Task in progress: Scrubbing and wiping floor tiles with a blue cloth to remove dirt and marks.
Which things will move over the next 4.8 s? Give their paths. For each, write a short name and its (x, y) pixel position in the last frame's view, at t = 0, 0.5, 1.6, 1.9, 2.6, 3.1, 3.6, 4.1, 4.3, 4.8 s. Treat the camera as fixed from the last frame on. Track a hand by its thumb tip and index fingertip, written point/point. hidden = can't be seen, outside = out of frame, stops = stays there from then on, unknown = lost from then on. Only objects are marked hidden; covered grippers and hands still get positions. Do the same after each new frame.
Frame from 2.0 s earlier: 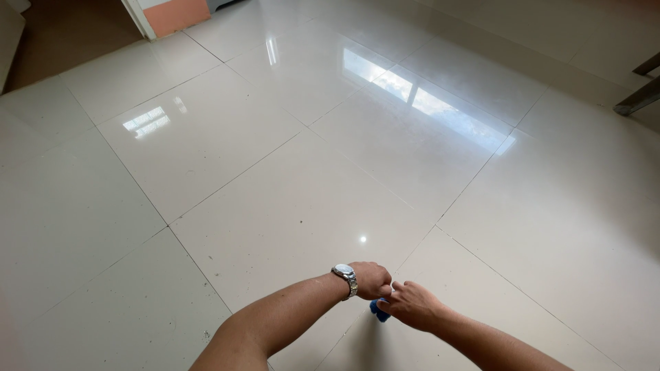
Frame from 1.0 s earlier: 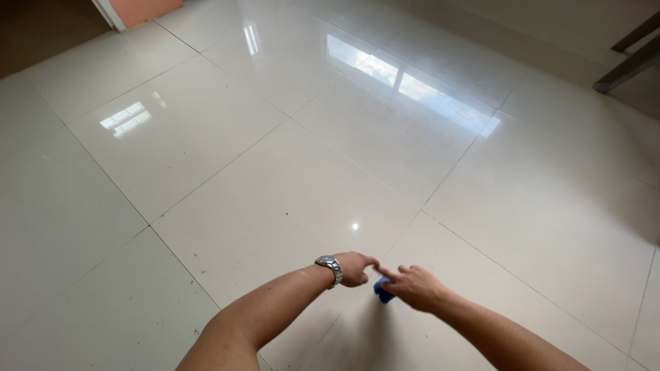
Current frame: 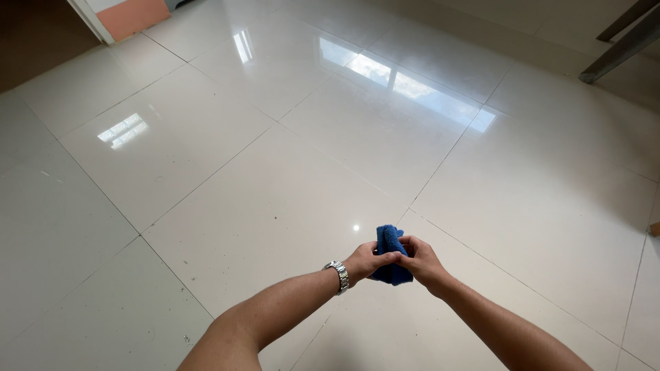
blue cloth: (391, 255) (393, 258) (388, 264) (404, 263) (515, 298) outside (367, 286) (539, 309) (494, 293) (313, 322)
left hand: (402, 251)/(391, 252) (391, 260)/(382, 247) (389, 268)/(378, 250) (398, 261)/(392, 262) (443, 310)/(444, 300) (330, 301)/(326, 268) (322, 272)/(321, 264) (324, 274)/(326, 262) (321, 273)/(325, 262) (316, 272)/(325, 263)
right hand: (387, 253)/(393, 244) (400, 252)/(403, 247) (390, 256)/(397, 251) (413, 255)/(417, 252) (521, 327)/(523, 295) outside (374, 311)/(374, 293) (523, 313)/(544, 312) (483, 306)/(500, 297) (322, 329)/(319, 310)

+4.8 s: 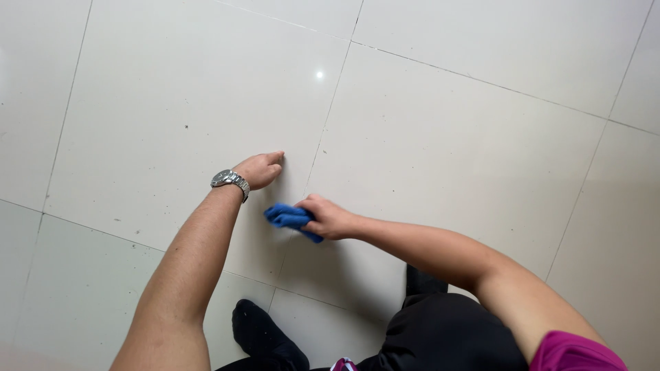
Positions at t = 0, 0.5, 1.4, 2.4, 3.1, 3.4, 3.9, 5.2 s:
blue cloth: (293, 221) (432, 112) (343, 167) (308, 175) (289, 159) stops
left hand: (275, 168)/(283, 151) (274, 175)/(281, 159) (344, 158)/(344, 164) (295, 148)/(304, 149) (271, 145)/(275, 142) (266, 141)/(272, 138) (265, 138)/(269, 134) (265, 135)/(272, 139)
right hand: (304, 223)/(295, 206) (427, 128)/(440, 113) (338, 170)/(347, 153) (306, 183)/(314, 170) (294, 182)/(303, 168) (302, 179)/(302, 161) (310, 171)/(300, 156) (312, 174)/(301, 154)

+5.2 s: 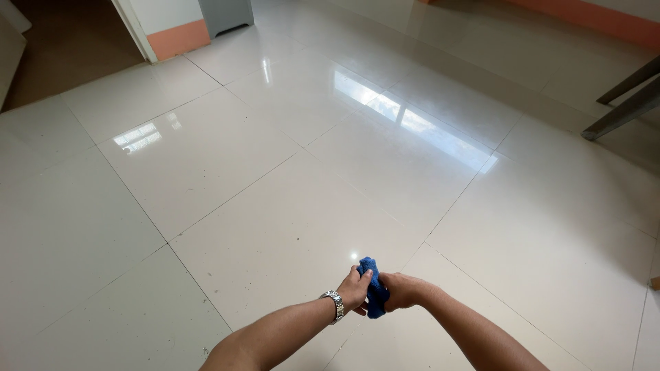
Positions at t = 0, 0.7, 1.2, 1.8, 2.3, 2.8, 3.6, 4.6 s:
blue cloth: (373, 288) (372, 286) (372, 280) (426, 277) (390, 287) (351, 260) (359, 218) (512, 278)
left hand: (369, 267)/(365, 273) (368, 267)/(365, 274) (371, 266)/(363, 269) (372, 290)/(369, 292) (321, 283)/(313, 297) (295, 287)/(287, 285) (363, 349)/(374, 314) outside
right hand: (388, 307)/(383, 291) (380, 307)/(376, 289) (362, 293)/(379, 284) (442, 298)/(441, 288) (388, 306)/(397, 294) (358, 273)/(361, 259) (360, 229)/(360, 221) (508, 295)/(520, 286)

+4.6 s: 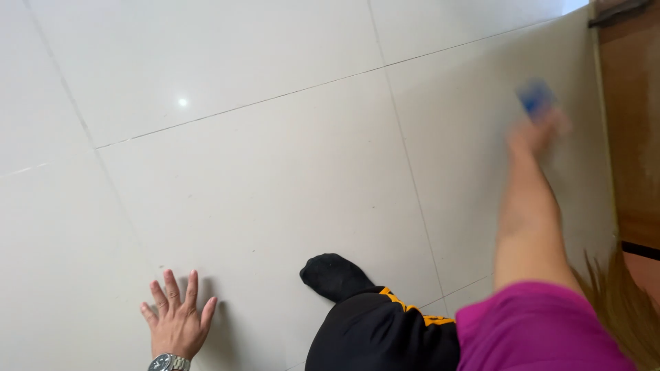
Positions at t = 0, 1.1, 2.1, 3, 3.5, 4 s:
blue cloth: (536, 100) (355, 28) (521, 53) (150, 92) (102, 256) hidden
left hand: (217, 301)/(196, 270) (293, 257)/(287, 226) (237, 235)/(202, 233) (245, 233)/(211, 229) (262, 237)/(236, 222) (245, 231)/(211, 225)
right hand: (520, 126)/(544, 112) (354, 58)/(365, 39) (494, 26)/(501, 10) (163, 100)/(153, 88) (127, 253)/(105, 250) unknown

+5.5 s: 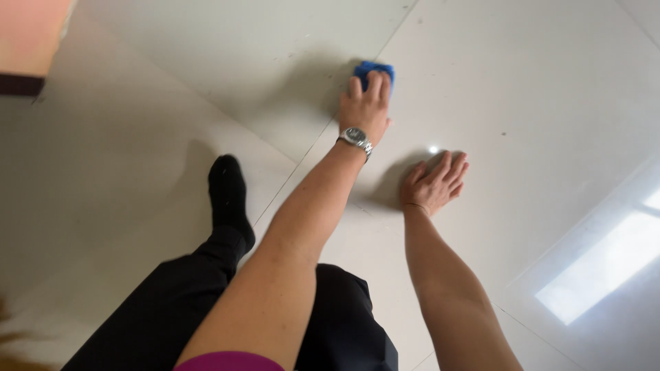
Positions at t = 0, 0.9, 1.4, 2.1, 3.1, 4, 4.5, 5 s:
blue cloth: (374, 76) (116, 153) (267, 112) (178, 18) (95, 103) (354, 71) (366, 198) (412, 41)
left hand: (385, 120)/(380, 79) (135, 166)/(117, 157) (254, 131)/(250, 103) (194, 42)/(181, 19) (106, 117)/(93, 106) (331, 93)/(352, 72) (352, 198)/(363, 198) (398, 65)/(404, 58)

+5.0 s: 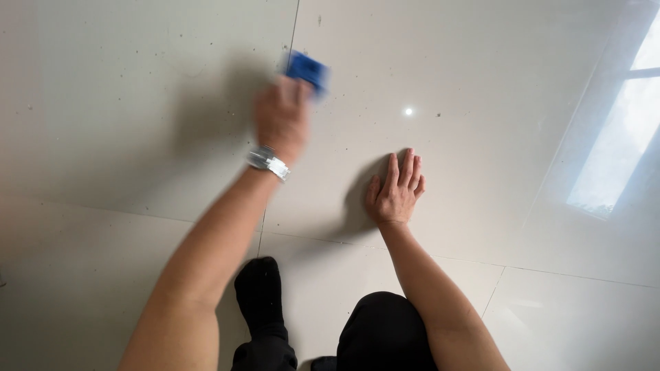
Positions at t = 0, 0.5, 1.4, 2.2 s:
blue cloth: (306, 73) (363, 52) (385, 24) (337, 25)
left hand: (305, 100)/(306, 93) (352, 75)/(361, 63) (372, 58)/(388, 37) (328, 57)/(334, 34)

